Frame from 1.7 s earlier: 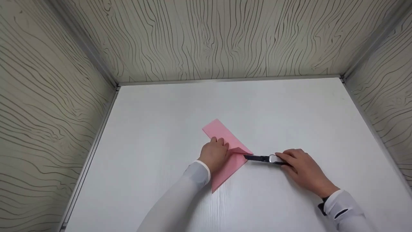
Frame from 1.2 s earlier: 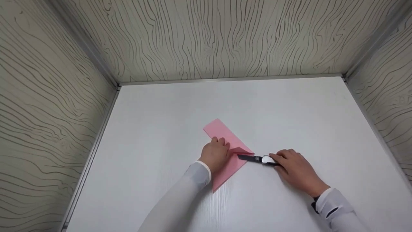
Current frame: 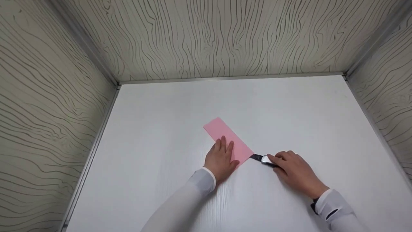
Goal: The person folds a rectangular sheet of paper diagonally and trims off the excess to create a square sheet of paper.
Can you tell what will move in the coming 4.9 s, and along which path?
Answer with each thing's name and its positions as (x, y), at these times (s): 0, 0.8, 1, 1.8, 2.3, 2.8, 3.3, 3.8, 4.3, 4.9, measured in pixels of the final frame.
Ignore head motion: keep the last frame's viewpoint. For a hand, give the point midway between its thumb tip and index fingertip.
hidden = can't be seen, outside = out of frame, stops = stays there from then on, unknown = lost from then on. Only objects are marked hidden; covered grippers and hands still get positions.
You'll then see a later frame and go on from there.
black and silver utility knife: (265, 160) (265, 160) (265, 160) (267, 158) (262, 158) (261, 159) (266, 157) (263, 157) (257, 155) (260, 154)
right hand: (276, 167) (275, 168) (275, 167) (277, 166) (271, 165) (272, 165) (275, 165) (272, 165) (268, 163) (270, 162)

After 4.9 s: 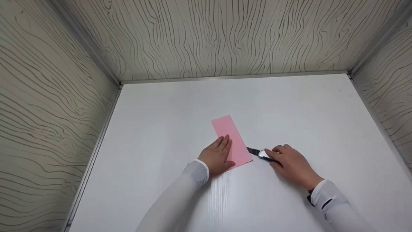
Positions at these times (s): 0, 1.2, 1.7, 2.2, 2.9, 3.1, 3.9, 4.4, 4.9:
black and silver utility knife: (263, 154) (258, 152) (260, 152) (263, 152) (257, 151) (257, 151) (259, 148) stops
right hand: (273, 162) (268, 160) (270, 160) (272, 160) (267, 159) (267, 158) (268, 156) stops

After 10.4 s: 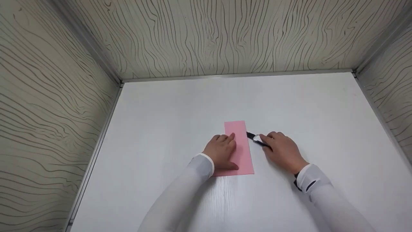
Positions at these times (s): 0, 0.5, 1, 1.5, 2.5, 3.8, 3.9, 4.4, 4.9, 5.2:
black and silver utility knife: (257, 139) (260, 138) (261, 138) (256, 135) (259, 134) (276, 128) (284, 127) (311, 133) stops
right hand: (267, 146) (269, 146) (270, 146) (266, 143) (268, 142) (285, 137) (292, 137) (318, 142) (318, 143) (310, 141)

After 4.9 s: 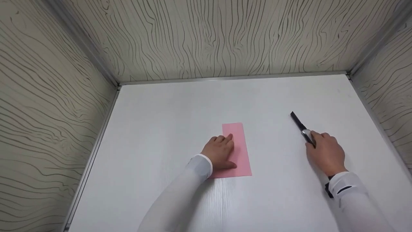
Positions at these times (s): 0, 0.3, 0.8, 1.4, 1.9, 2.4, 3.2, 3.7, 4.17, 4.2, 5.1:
pink paper sheet with diagonal fold: (234, 159) (234, 159) (234, 159) (234, 159) (234, 159) (225, 165) (233, 163) stops
narrow pink paper strip: (237, 147) (237, 147) (237, 147) (234, 145) (235, 140) (239, 140) (270, 141) (276, 136) (278, 145) stops
left hand: (239, 161) (239, 160) (240, 160) (227, 174) stops
right hand: (314, 144) (307, 142) (243, 165) (243, 166) (230, 164) (235, 164) (266, 162) (264, 154) (250, 148) (249, 148) (246, 145)

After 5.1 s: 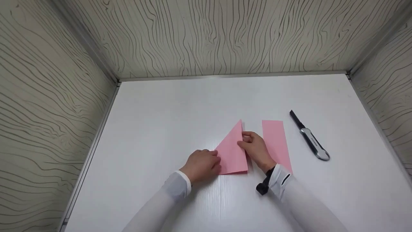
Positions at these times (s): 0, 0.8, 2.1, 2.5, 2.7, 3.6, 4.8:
pink paper sheet with diagonal fold: (232, 155) (233, 153) (230, 144) stops
left hand: (224, 170) (229, 154) (208, 141) (209, 142) (210, 143) (211, 143) (212, 138)
right hand: (245, 143) (250, 145) (263, 143) (260, 147) (259, 148) (257, 148) (248, 145)

